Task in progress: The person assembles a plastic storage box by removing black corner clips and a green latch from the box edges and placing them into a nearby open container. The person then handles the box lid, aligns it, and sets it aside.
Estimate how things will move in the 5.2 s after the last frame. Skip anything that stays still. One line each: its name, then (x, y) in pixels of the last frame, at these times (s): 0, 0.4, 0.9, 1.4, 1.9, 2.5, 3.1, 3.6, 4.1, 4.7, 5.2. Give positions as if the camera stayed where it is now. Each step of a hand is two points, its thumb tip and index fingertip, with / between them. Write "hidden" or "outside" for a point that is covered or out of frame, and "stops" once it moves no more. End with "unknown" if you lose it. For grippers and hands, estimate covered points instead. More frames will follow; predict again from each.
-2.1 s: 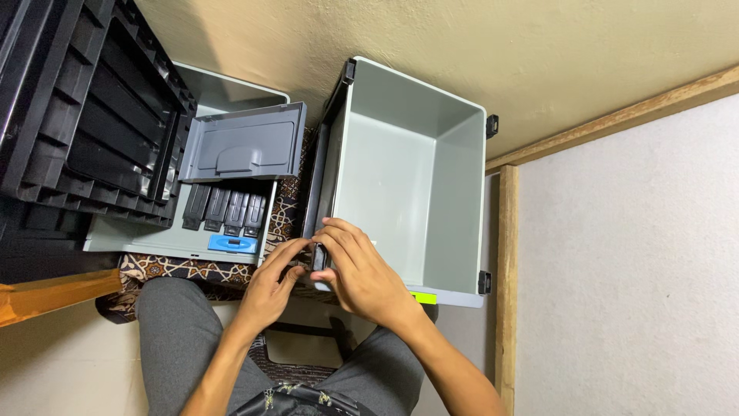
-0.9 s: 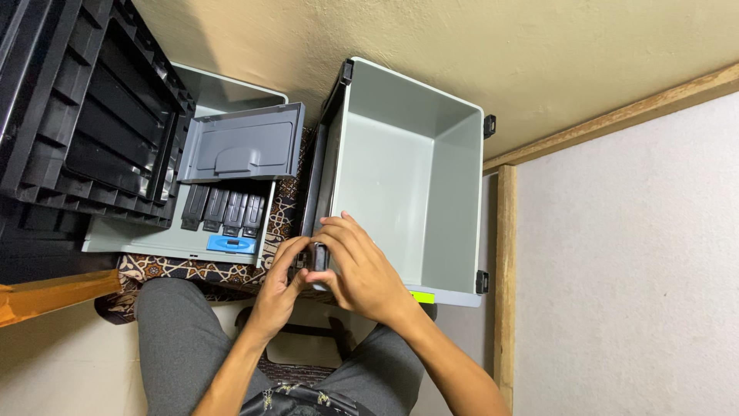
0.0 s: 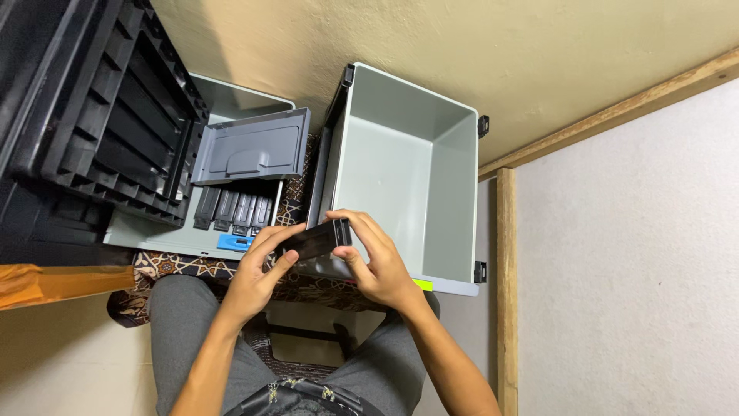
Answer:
black plastic corner clip: (314, 242) (301, 273) (298, 281) (301, 298) (303, 304) (288, 312) (274, 308) (238, 287) (213, 267) (194, 247) (188, 243)
left hand: (298, 254)/(303, 228) (276, 290)/(289, 262) (280, 316)/(285, 287) (285, 330)/(288, 303) (294, 340)/(282, 296) (276, 342)/(301, 315) (256, 328)/(287, 313) (253, 310)/(239, 290) (228, 281)/(217, 281) (199, 261)/(204, 259) (191, 260)/(200, 260)
right hand: (332, 249)/(330, 214) (346, 258)/(329, 216) (303, 325)/(313, 274) (306, 334)/(314, 285) (307, 342)/(314, 300) (297, 359)/(287, 333) (306, 337)/(294, 324) (255, 340)/(255, 302) (243, 288)/(232, 264) (228, 252)/(217, 234) (236, 258)/(221, 232)

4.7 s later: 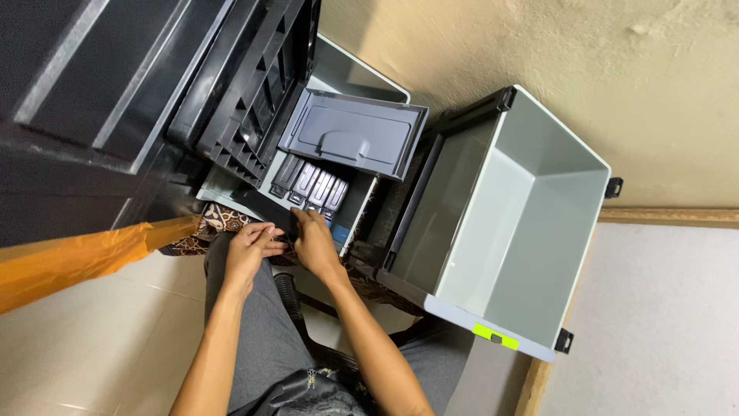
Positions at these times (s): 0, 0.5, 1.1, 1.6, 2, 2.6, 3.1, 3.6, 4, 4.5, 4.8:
black plastic corner clip: (563, 341) (563, 341) (563, 341) (563, 341) (563, 341) (563, 341) (561, 367) (554, 367) (548, 363) (551, 364) (580, 367)
left hand: (271, 228)/(274, 225) (263, 225)/(269, 224) (269, 241)/(275, 237) (363, 300)/(364, 282) (480, 402)/(483, 377) outside/(576, 394) (562, 401)/(584, 355) (555, 402)/(572, 352) stops
right hand: (303, 230)/(296, 208) (307, 237)/(300, 206) (323, 273)/(307, 239) (415, 355)/(411, 328) outside/(522, 397) (576, 393)/(597, 369) (567, 382)/(574, 355) (561, 379)/(578, 358) (558, 387)/(558, 346) (565, 378)/(558, 348) (593, 386)/(587, 359)

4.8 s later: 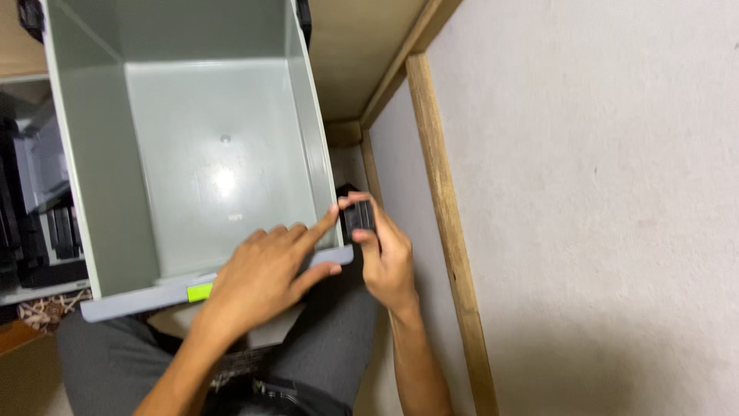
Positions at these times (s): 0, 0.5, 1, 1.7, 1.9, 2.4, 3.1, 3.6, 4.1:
black plastic corner clip: (359, 217) (359, 227) (374, 228) (253, 348) (177, 361) (104, 381) (72, 385) (39, 374) (23, 383)
left hand: (336, 274)/(332, 216) (336, 276)/(334, 207) (325, 274)/(326, 237) (242, 375)/(217, 304) (160, 397)/(127, 319) (73, 415)/(49, 338) (44, 414)/(22, 351) outside/(45, 355) outside/(20, 339)
right hand: (357, 233)/(350, 205) (359, 239)/(355, 205) (358, 248)/(380, 209) (257, 335)/(254, 298) (206, 391)/(196, 349) outside/(127, 369) outside/(99, 379) outside outside/(67, 406)

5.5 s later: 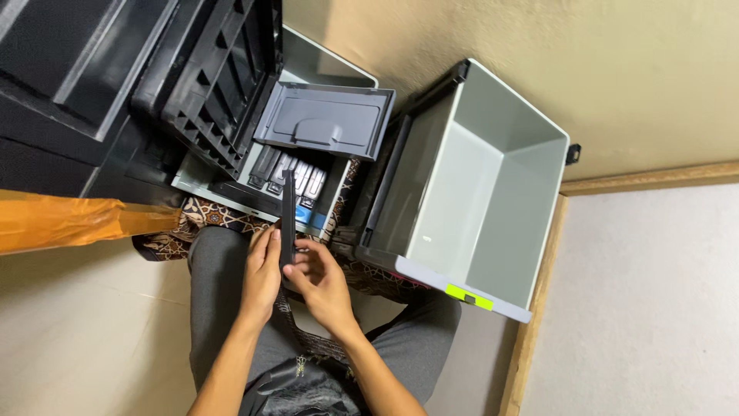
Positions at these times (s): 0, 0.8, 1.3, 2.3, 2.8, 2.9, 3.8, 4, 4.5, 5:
black plastic corner clip: (288, 225) (265, 159) (255, 154) (270, 149) stops
left hand: (274, 231)/(285, 222) (258, 189)/(253, 172) (246, 188)/(245, 178) (280, 218)/(287, 207) (359, 273)/(364, 258) (372, 287)/(378, 270) (459, 314)/(472, 290) (455, 309)/(467, 286) stops
right hand: (286, 270)/(294, 244) (268, 194)/(275, 179) (260, 188)/(271, 168) (304, 259)/(307, 227) (421, 342)/(429, 319) (439, 345)/(450, 325) (473, 319)/(465, 290) (473, 312)/(465, 285) stops

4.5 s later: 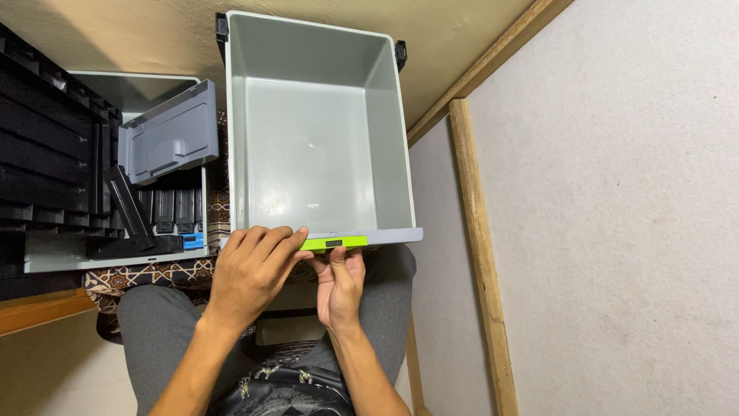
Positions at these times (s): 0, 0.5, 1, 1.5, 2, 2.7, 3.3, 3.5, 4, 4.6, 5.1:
lime green latch: (334, 243) (332, 243) (332, 244) (336, 248) (334, 245) (340, 251) (314, 266) (286, 273) (259, 285) (244, 283) (219, 302)
left hand: (305, 255)/(301, 228) (301, 256)/(300, 228) (293, 258)/(296, 226) (298, 253)/(300, 223) (299, 256)/(301, 226) (304, 264)/(299, 230) (272, 284)/(272, 256) (241, 288)/(243, 261) (210, 302)/(211, 276) (233, 317)/(216, 276) (237, 320)/(218, 278)
right hand: (341, 247)/(337, 228) (339, 249)/(334, 229) (313, 252)/(316, 235) (325, 248)/(324, 231) (318, 251)/(315, 236) (325, 258)/(322, 248) (305, 282)/(294, 268) (310, 282)/(299, 266) (299, 284)/(286, 271) (278, 291)/(270, 274) (246, 325)/(248, 289)

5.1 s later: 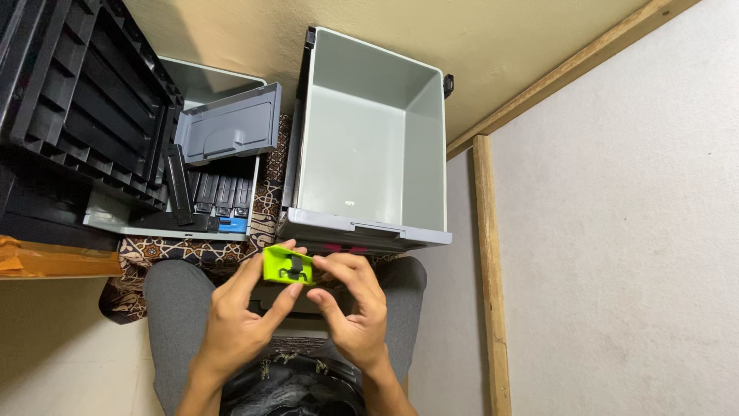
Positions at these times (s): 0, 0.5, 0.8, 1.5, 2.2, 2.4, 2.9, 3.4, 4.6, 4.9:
lime green latch: (289, 267) (280, 279) (273, 280) (191, 254) (180, 215) (179, 201) (194, 179) (207, 159) stops
left hand: (298, 287)/(289, 246) (288, 302)/(281, 260) (282, 306)/(276, 268) (241, 287)/(235, 262) (228, 265)/(220, 245) (222, 249)/(213, 232) (228, 228)/(222, 214) (223, 225)/(220, 215) (273, 157)/(275, 150) (309, 116)/(295, 100)
right hand: (307, 293)/(318, 259) (306, 290)/(318, 255) (304, 292)/(314, 261) (266, 285)/(257, 265) (232, 264)/(232, 247) (232, 256)/(240, 229) (229, 244)/(242, 223) (227, 245)/(243, 230) (353, 168)/(351, 152) (337, 80)/(336, 63)

